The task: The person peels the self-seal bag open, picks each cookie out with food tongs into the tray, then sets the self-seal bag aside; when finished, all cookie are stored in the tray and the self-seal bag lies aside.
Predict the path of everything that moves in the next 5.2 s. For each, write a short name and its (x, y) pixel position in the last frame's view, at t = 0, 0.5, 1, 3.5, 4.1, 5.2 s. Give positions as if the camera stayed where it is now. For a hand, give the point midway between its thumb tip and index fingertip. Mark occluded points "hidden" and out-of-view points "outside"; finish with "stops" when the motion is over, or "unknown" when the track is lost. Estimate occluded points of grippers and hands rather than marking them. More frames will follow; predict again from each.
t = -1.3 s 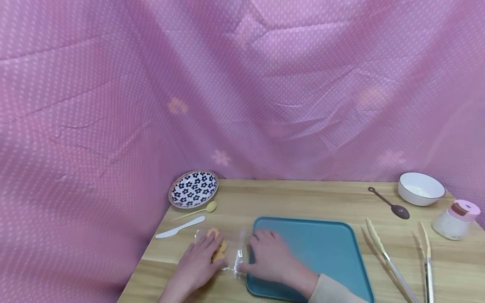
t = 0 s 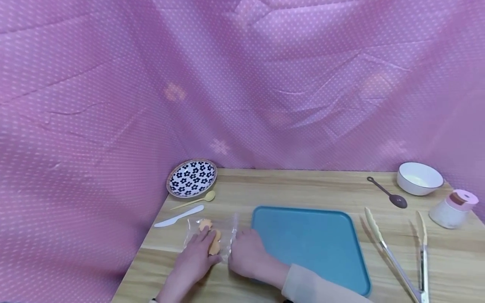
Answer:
cream-tipped metal food tongs: (405, 252) (405, 252) (405, 252) hidden (313, 231) (246, 234)
left hand: (216, 243) (215, 243) (215, 245) (213, 245) (211, 244) (203, 243)
right hand: (233, 256) (237, 255) (233, 234) unknown

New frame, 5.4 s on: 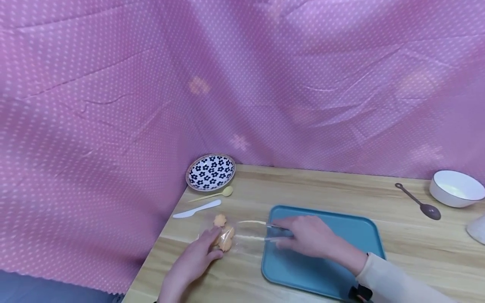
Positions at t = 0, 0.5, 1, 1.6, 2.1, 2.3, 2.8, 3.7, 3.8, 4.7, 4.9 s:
cream-tipped metal food tongs: (271, 232) (279, 240) (274, 240) (258, 244) (260, 245) (271, 243) (319, 229) (320, 226) (312, 227) (274, 239) (273, 239)
flower-shaped cookie: (225, 244) (225, 244) (225, 244) (225, 244) (229, 245) (238, 242) (286, 219) (297, 220) stops
right hand: (270, 234) (276, 241) (271, 240) (256, 244) (259, 245) (269, 243) (317, 230) (319, 226) (311, 227) (273, 240) (272, 239)

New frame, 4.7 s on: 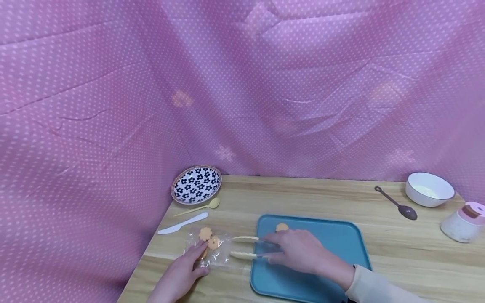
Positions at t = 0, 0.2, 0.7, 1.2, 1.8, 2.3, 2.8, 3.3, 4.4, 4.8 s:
cream-tipped metal food tongs: (261, 248) (260, 248) (251, 249) (245, 248) (245, 245) (250, 245) (257, 244) (249, 244) (258, 241) (261, 242)
flower-shaped cookie with centre hole: (213, 242) (213, 242) (213, 242) (213, 242) (217, 243) (219, 244) (222, 242) (222, 241) (226, 240) (227, 239)
right hand: (260, 249) (259, 249) (249, 250) (243, 249) (243, 246) (249, 244) (257, 245) (247, 244) (258, 240) (261, 244)

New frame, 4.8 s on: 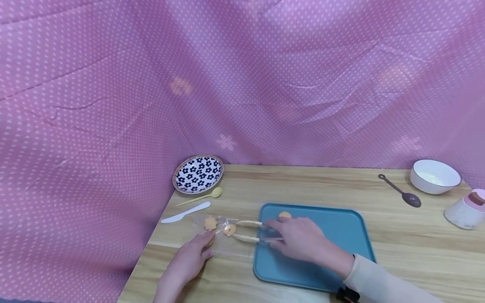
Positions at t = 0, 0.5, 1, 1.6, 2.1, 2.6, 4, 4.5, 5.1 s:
cream-tipped metal food tongs: (264, 232) (254, 236) (252, 232) (252, 232) (246, 231) (248, 231) (269, 231) (308, 227) (356, 239)
flower-shaped cookie with centre hole: (230, 229) (225, 230) (225, 230) (225, 230) (224, 228) (226, 226) (238, 222) (272, 212) (316, 220)
right hand: (263, 234) (254, 236) (251, 233) (251, 234) (244, 233) (246, 233) (269, 233) (307, 230) (354, 242)

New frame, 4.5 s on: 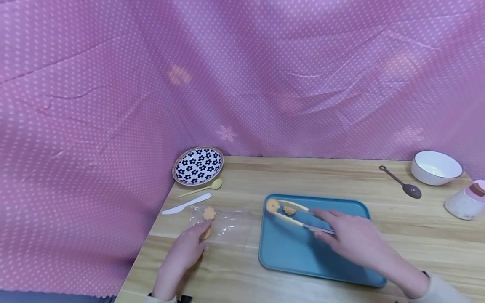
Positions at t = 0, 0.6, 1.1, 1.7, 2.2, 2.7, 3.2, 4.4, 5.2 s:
cream-tipped metal food tongs: (309, 220) (357, 231) (342, 228) (281, 224) (270, 226) (267, 230) (266, 231) (270, 228) (269, 228)
flower-shaped cookie with centre hole: (273, 205) (318, 213) stops
right hand: (309, 223) (356, 234) (339, 230) (281, 226) (269, 227) (265, 230) (266, 234) (267, 231) (268, 229)

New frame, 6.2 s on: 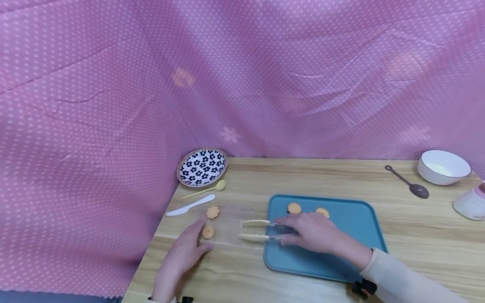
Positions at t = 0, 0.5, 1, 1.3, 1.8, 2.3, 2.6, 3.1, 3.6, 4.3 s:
cream-tipped metal food tongs: (274, 231) (274, 228) (265, 226) (256, 226) (241, 229) (238, 230) (249, 227) (302, 218) (366, 223) (366, 222)
flower-shaped cookie with centre hole: (208, 231) (208, 231) (208, 231) (208, 231) (208, 231) (208, 233) (217, 230) (266, 214) (325, 210) (344, 215)
right hand: (273, 232) (275, 228) (264, 227) (253, 226) (238, 229) (235, 230) (244, 227) (300, 219) (368, 226) (366, 225)

